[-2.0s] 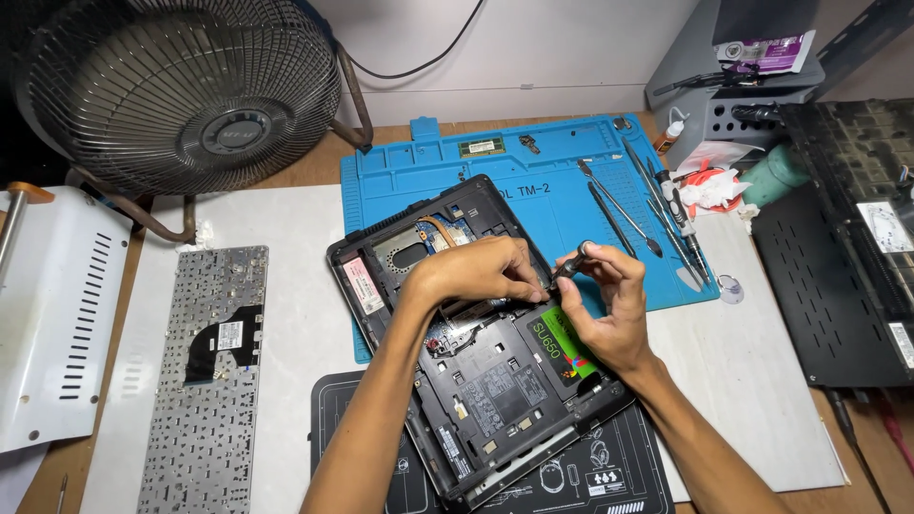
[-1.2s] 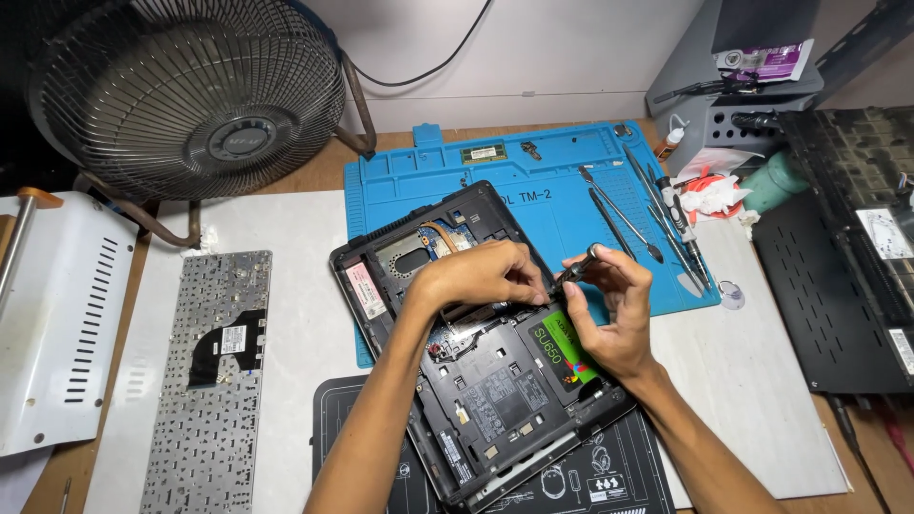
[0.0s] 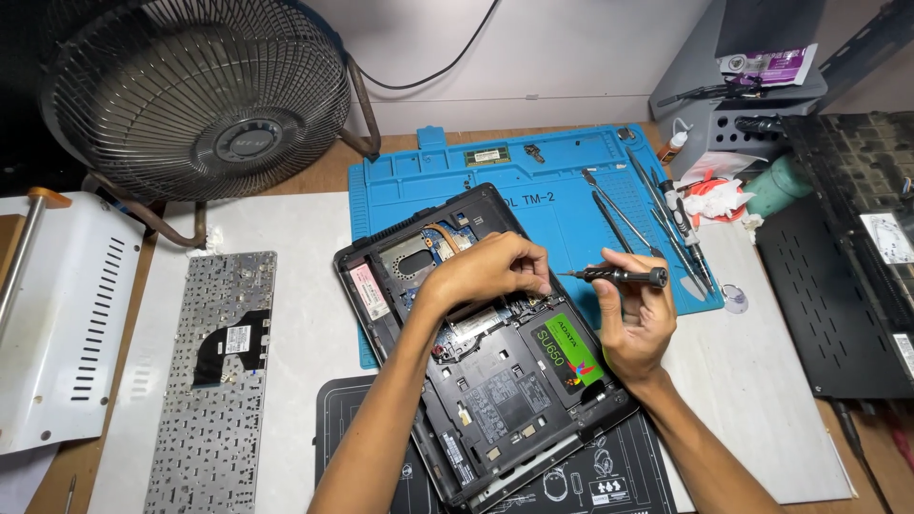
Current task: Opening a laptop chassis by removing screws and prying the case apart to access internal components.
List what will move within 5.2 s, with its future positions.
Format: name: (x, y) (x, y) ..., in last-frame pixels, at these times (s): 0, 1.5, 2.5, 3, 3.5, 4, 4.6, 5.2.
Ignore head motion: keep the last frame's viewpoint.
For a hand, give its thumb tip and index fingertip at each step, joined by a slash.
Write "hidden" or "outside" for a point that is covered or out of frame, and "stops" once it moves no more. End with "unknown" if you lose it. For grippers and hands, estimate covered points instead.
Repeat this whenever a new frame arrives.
black precision screwdriver with silver cap: (618, 276) (566, 191) (546, 198) stops
left hand: (552, 297)/(542, 293) (546, 296)/(537, 286) (491, 226)/(492, 221) (434, 179)/(436, 176) (446, 184)/(446, 187) (455, 184)/(455, 182) (477, 205)/(472, 186) (455, 209)/(448, 199)
right hand: (602, 277)/(613, 252) (552, 193)/(548, 187) (539, 204)/(536, 200) stops

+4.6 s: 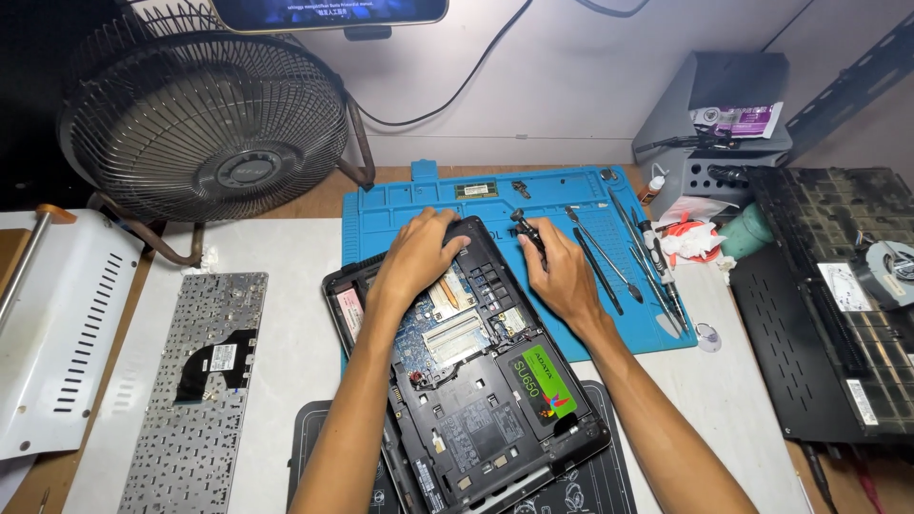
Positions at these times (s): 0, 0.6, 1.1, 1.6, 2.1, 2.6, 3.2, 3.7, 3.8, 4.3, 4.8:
black precision screwdriver with silver cap: (530, 234) (532, 235) (530, 235) (534, 235) (534, 271) (523, 273) (528, 260) (532, 250) (536, 237) (524, 254) (560, 240)
left hand: (462, 238)/(459, 220) (442, 240)/(437, 231) (452, 235)/(427, 234) (458, 233)/(419, 243) (432, 227)/(393, 255) (417, 227)/(383, 258) (408, 222)/(360, 228) (401, 227)/(347, 223) (401, 228)/(348, 222) (473, 265)/(466, 263) (500, 321)/(496, 320)
right hand: (524, 238)/(520, 234) (523, 239)/(520, 237) (522, 239)/(518, 238) (522, 239)/(521, 262) (512, 310)/(527, 298) (500, 322)/(513, 293) (499, 307)/(518, 279) (518, 252)/(520, 281) (532, 242)/(528, 270) (515, 271)/(505, 250) (549, 258)/(538, 235)

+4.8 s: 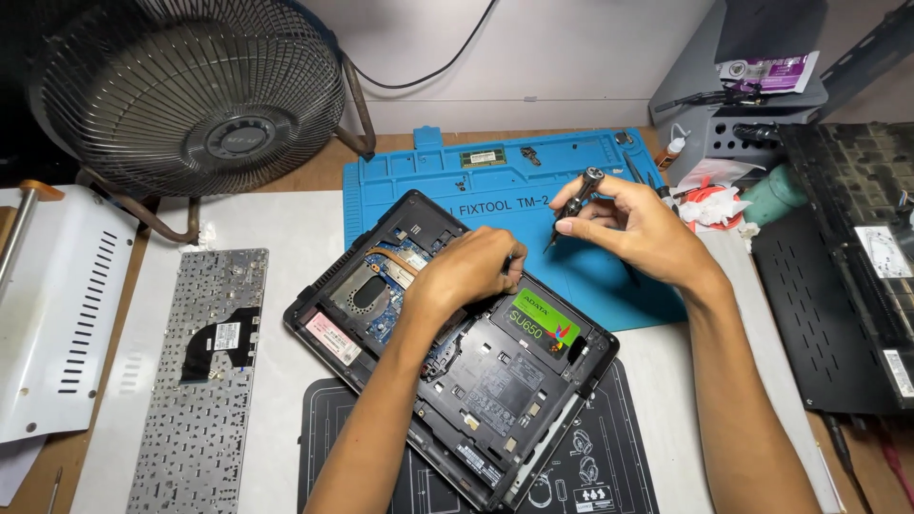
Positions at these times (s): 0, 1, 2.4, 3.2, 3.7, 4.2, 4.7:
black precision screwdriver with silver cap: (574, 206) (561, 204) (565, 203) (562, 200) (517, 254) (512, 265) (506, 274)
left hand: (510, 293)/(506, 292) (517, 296)/(515, 280) (519, 275)/(505, 280) (500, 265)/(500, 267) (492, 268)/(500, 266) (487, 277)/(501, 277) (496, 306)/(511, 287)
right hand: (563, 226)/(551, 201) (548, 205)/(548, 194) (552, 205)/(552, 193) (554, 200)/(549, 188) (511, 274)/(495, 255) (503, 291)/(495, 272) (502, 300)/(504, 283)

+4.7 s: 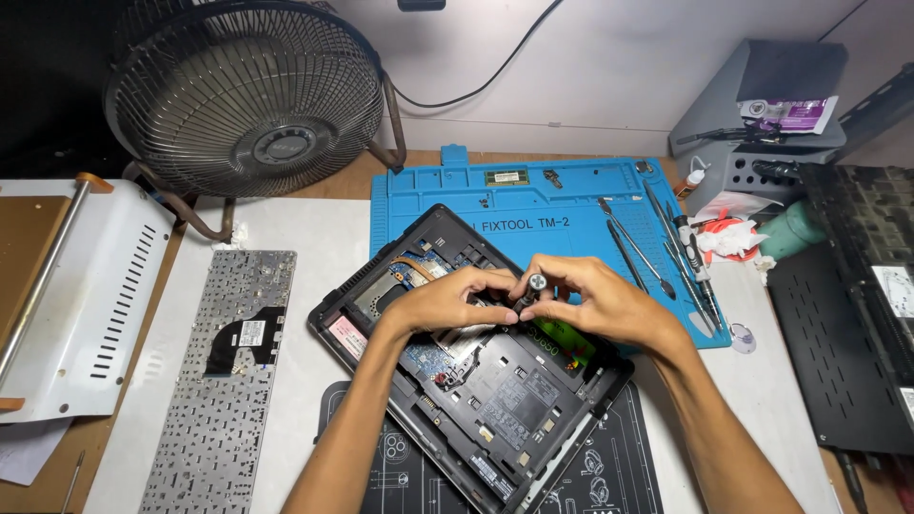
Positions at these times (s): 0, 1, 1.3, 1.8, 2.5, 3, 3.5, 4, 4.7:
left hand: (517, 323)/(532, 305) (527, 319)/(524, 305) (529, 324)/(521, 303) (530, 325)/(517, 303) (530, 326)/(516, 304) (533, 335)/(512, 305) (533, 327)/(525, 309) (523, 327)/(515, 310) (524, 330)/(512, 304)
right hand: (524, 317)/(528, 301) (528, 299)/(525, 295) (527, 301)/(528, 285) (524, 307)/(521, 292) (522, 305)/(514, 280) (522, 306)/(520, 290) (524, 308)/(520, 300) (519, 310)/(508, 300) (520, 307)/(513, 297)

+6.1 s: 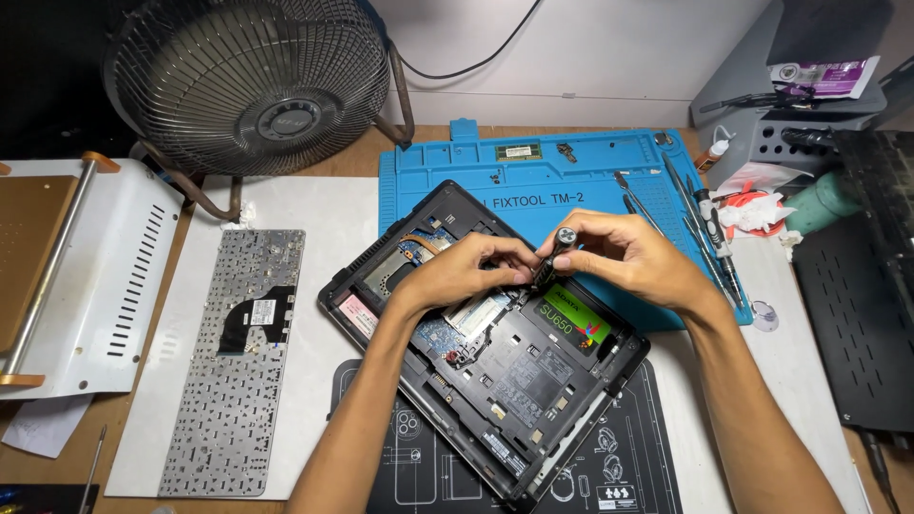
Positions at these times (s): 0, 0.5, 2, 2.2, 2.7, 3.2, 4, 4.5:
left hand: (531, 280)/(543, 278) (526, 278)/(541, 276) (531, 294)/(550, 278) (535, 301)/(544, 284) (533, 302)/(535, 289) (534, 303)/(531, 290) (538, 315)/(545, 292) (534, 293)/(543, 286)
right hand: (557, 261)/(547, 259) (545, 271)/(536, 271) (548, 277)/(543, 274) (541, 289)/(535, 271) (543, 282)/(536, 275) (538, 286)/(526, 279) (548, 278)/(545, 269) (557, 266)/(547, 247)

